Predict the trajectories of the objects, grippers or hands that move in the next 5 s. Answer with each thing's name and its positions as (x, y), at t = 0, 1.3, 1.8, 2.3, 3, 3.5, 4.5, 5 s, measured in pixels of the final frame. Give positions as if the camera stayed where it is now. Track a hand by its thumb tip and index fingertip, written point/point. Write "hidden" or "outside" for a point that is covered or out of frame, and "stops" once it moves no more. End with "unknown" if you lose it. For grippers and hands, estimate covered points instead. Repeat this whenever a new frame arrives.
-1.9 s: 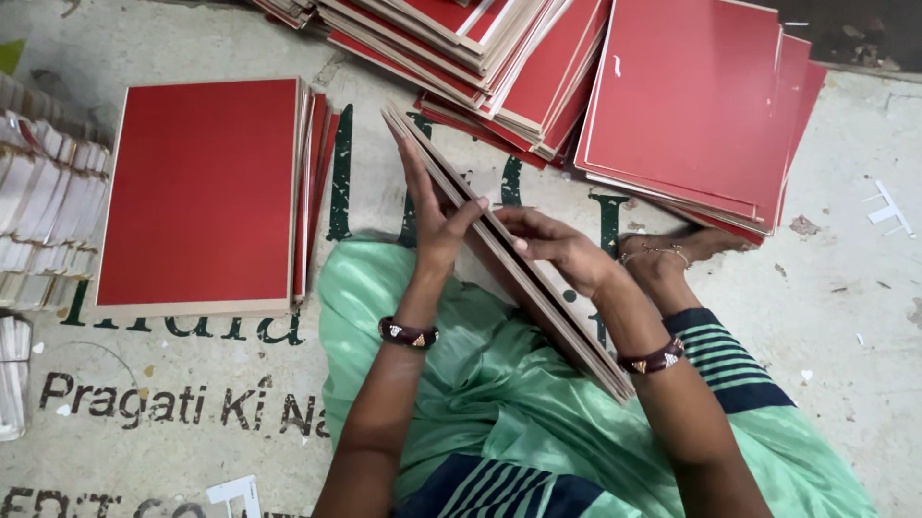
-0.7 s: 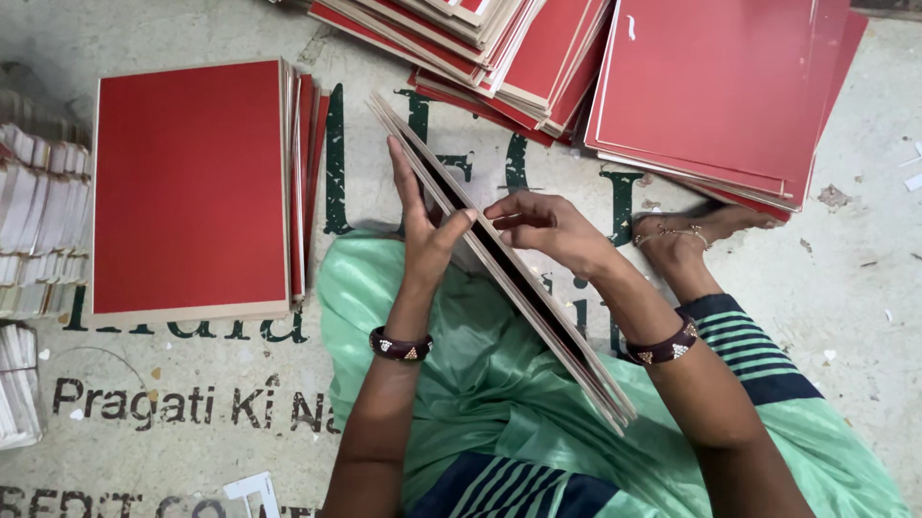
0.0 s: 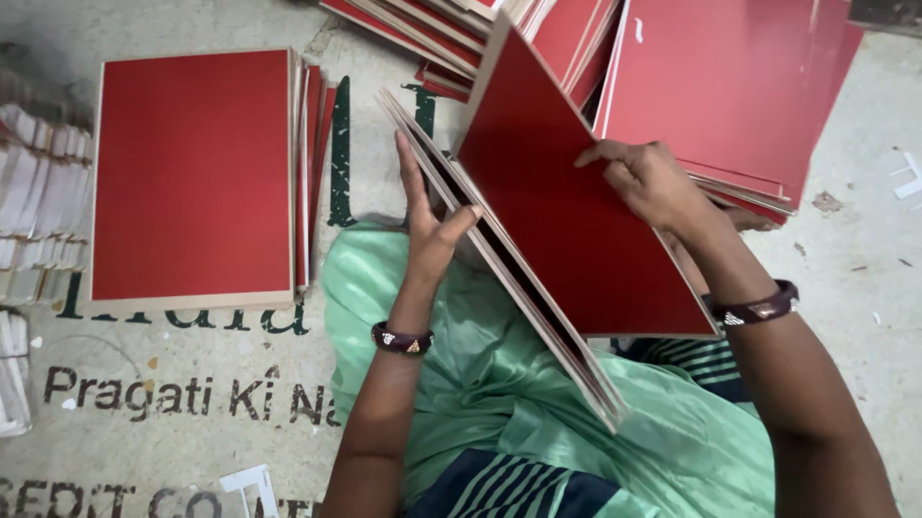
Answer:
bunch of red cardboard sheets: (526, 252) (524, 253) (535, 244) (538, 243) (533, 247) (519, 247) (549, 234) (553, 236)
left hand: (477, 207)/(397, 133) (462, 214)/(387, 137) (504, 185)/(427, 112) (514, 182)/(435, 106) (460, 218)/(383, 142) (450, 225)/(374, 151) (474, 205)/(397, 140) (496, 190)/(416, 127)
right hand: (601, 170)/(572, 157) (607, 196)/(604, 117) (538, 209)/(528, 161) (538, 203)/(536, 151) (607, 177)/(591, 120) (617, 185)/(590, 137) (623, 179)/(595, 117) (598, 221)/(573, 191)

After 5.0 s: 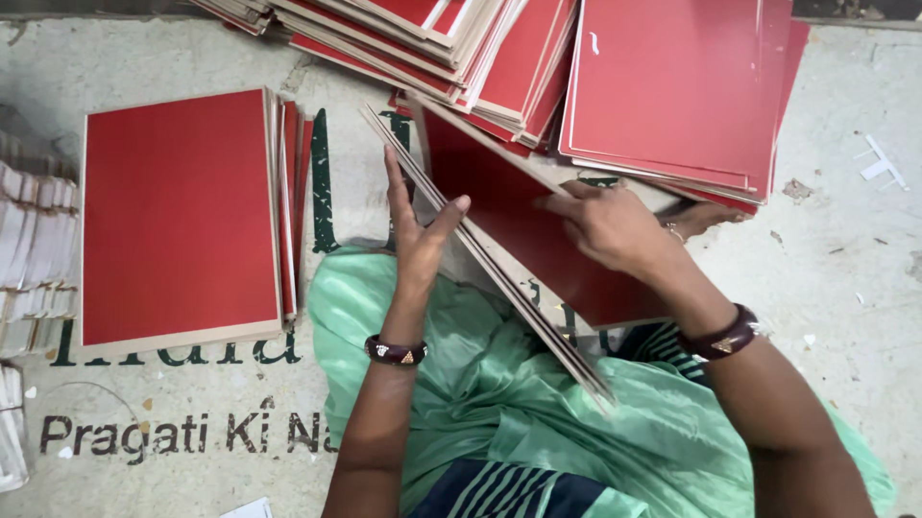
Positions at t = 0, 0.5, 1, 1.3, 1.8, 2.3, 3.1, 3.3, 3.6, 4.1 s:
left hand: (467, 202)/(386, 149) (506, 174)/(427, 121) (501, 181)/(420, 124) (492, 186)/(413, 127) (472, 201)/(395, 143) (470, 200)/(392, 145) (426, 238)/(351, 184) (437, 230)/(360, 176) (468, 202)/(386, 149) (470, 193)/(397, 147)
right hand: (568, 223)/(541, 198) (543, 224)/(531, 188) (544, 223)/(530, 188) (547, 215)/(532, 191) (567, 198)/(560, 199) (564, 206)/(565, 190) (601, 195)/(568, 175) (593, 214)/(567, 191) (549, 219)/(536, 191) (566, 210)/(555, 157)

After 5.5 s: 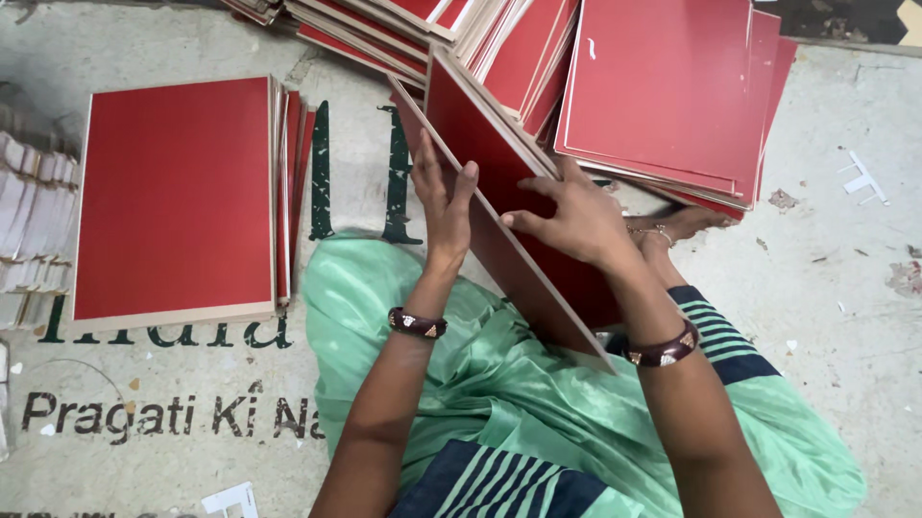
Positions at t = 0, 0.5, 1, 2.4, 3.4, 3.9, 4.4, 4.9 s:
bunch of red cardboard sheets: (526, 223) (528, 221) (527, 227) (535, 221) (532, 223) (528, 223) (536, 204) (512, 243)
left hand: (472, 166)/(421, 131) (464, 173)/(411, 133) (487, 163)/(436, 120) (488, 151)/(449, 110) (468, 208)/(412, 158) (413, 276)/(405, 230) (533, 192)/(491, 139) (410, 213)/(361, 166)
right hand: (508, 223)/(527, 186) (529, 210)/(528, 185) (520, 202)/(525, 183) (529, 211)/(538, 177) (554, 187)/(550, 166) (585, 177)/(601, 134) (549, 210)/(575, 152) (548, 246)/(557, 223)

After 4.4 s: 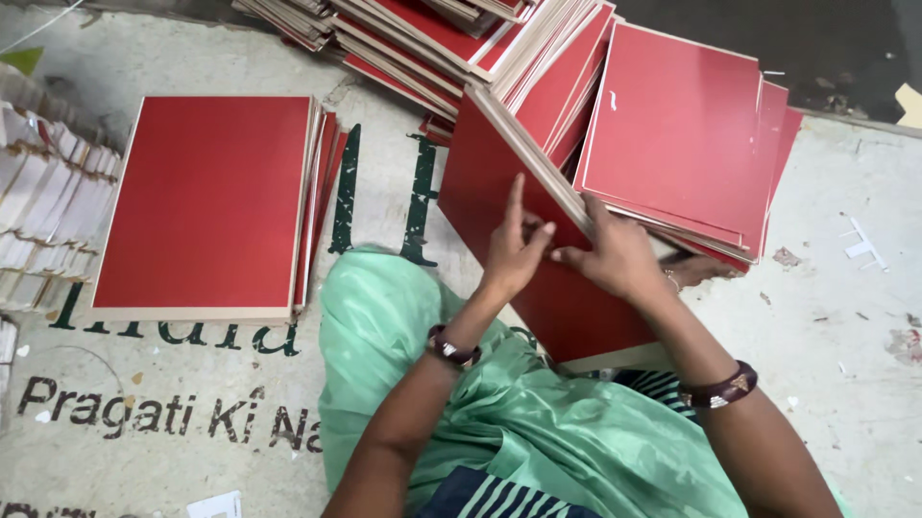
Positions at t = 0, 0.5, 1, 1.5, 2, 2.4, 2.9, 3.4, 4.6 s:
bunch of red cardboard sheets: (550, 242) (525, 276) (514, 254) (516, 247) (499, 263) (527, 246) (524, 203) (245, 221) (211, 209)
left hand: (548, 230)/(512, 177) (427, 239)/(385, 190) (401, 250)/(386, 226) (397, 240)/(375, 209) (390, 240)/(375, 211) (410, 216)/(388, 192) (337, 303)/(316, 263) (185, 350)/(205, 325) (540, 190)/(524, 162)
right hand: (562, 248)/(591, 197) (559, 283)/(570, 261) (594, 260)/(617, 226) (636, 262)/(685, 222) (623, 291)/(644, 272) (625, 287)/(636, 273) (732, 188)/(727, 170) (309, 107)/(318, 58) (723, 200)/(732, 181)

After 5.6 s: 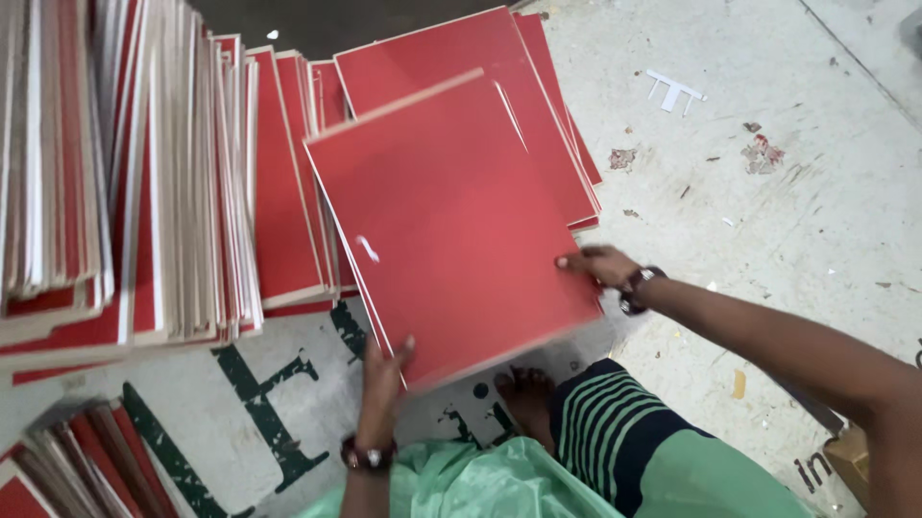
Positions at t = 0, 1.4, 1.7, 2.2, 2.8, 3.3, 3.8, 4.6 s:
bunch of red cardboard sheets: (449, 233) (428, 416) (418, 389) (424, 402) (440, 417) (451, 416) (429, 407) (413, 398)
left hand: (411, 341)/(397, 321) (460, 517)/(463, 499) (472, 479)/(457, 450) (459, 425)/(426, 402) (475, 452)/(446, 441) (473, 432)/(446, 417) (465, 456)/(442, 444) (451, 413)/(423, 412)
right hand: (561, 258)/(567, 254) (485, 421)/(456, 385) (460, 382)/(447, 344) (445, 359)/(439, 335) (442, 360)/(448, 341) (466, 389)/(457, 377) (437, 291)/(436, 279) (469, 400)/(433, 356)

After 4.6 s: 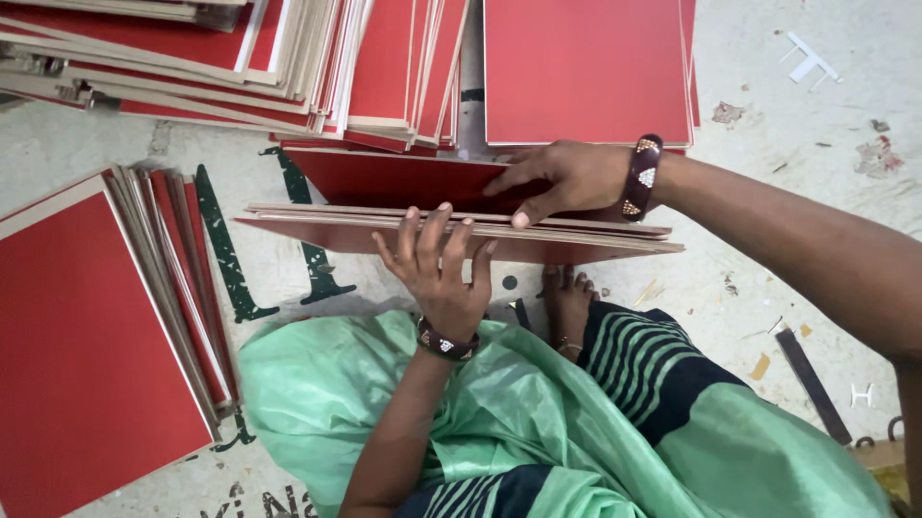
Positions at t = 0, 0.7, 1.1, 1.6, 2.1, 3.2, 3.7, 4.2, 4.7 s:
left hand: (490, 242)/(469, 223) (493, 247)/(473, 225) (493, 263)/(470, 243) (492, 261)/(467, 226) (492, 286)/(473, 264) (484, 268)/(462, 251) (487, 239)/(467, 222) (485, 246)/(466, 229) (489, 257)/(470, 244)
right hand: (514, 226)/(489, 191) (512, 216)/(500, 213) (513, 214)/(513, 209) (521, 184)/(519, 187) (541, 138)/(548, 110) (534, 154)/(489, 119) (516, 214)/(499, 180) (510, 206)/(493, 190) (534, 162)/(541, 133)

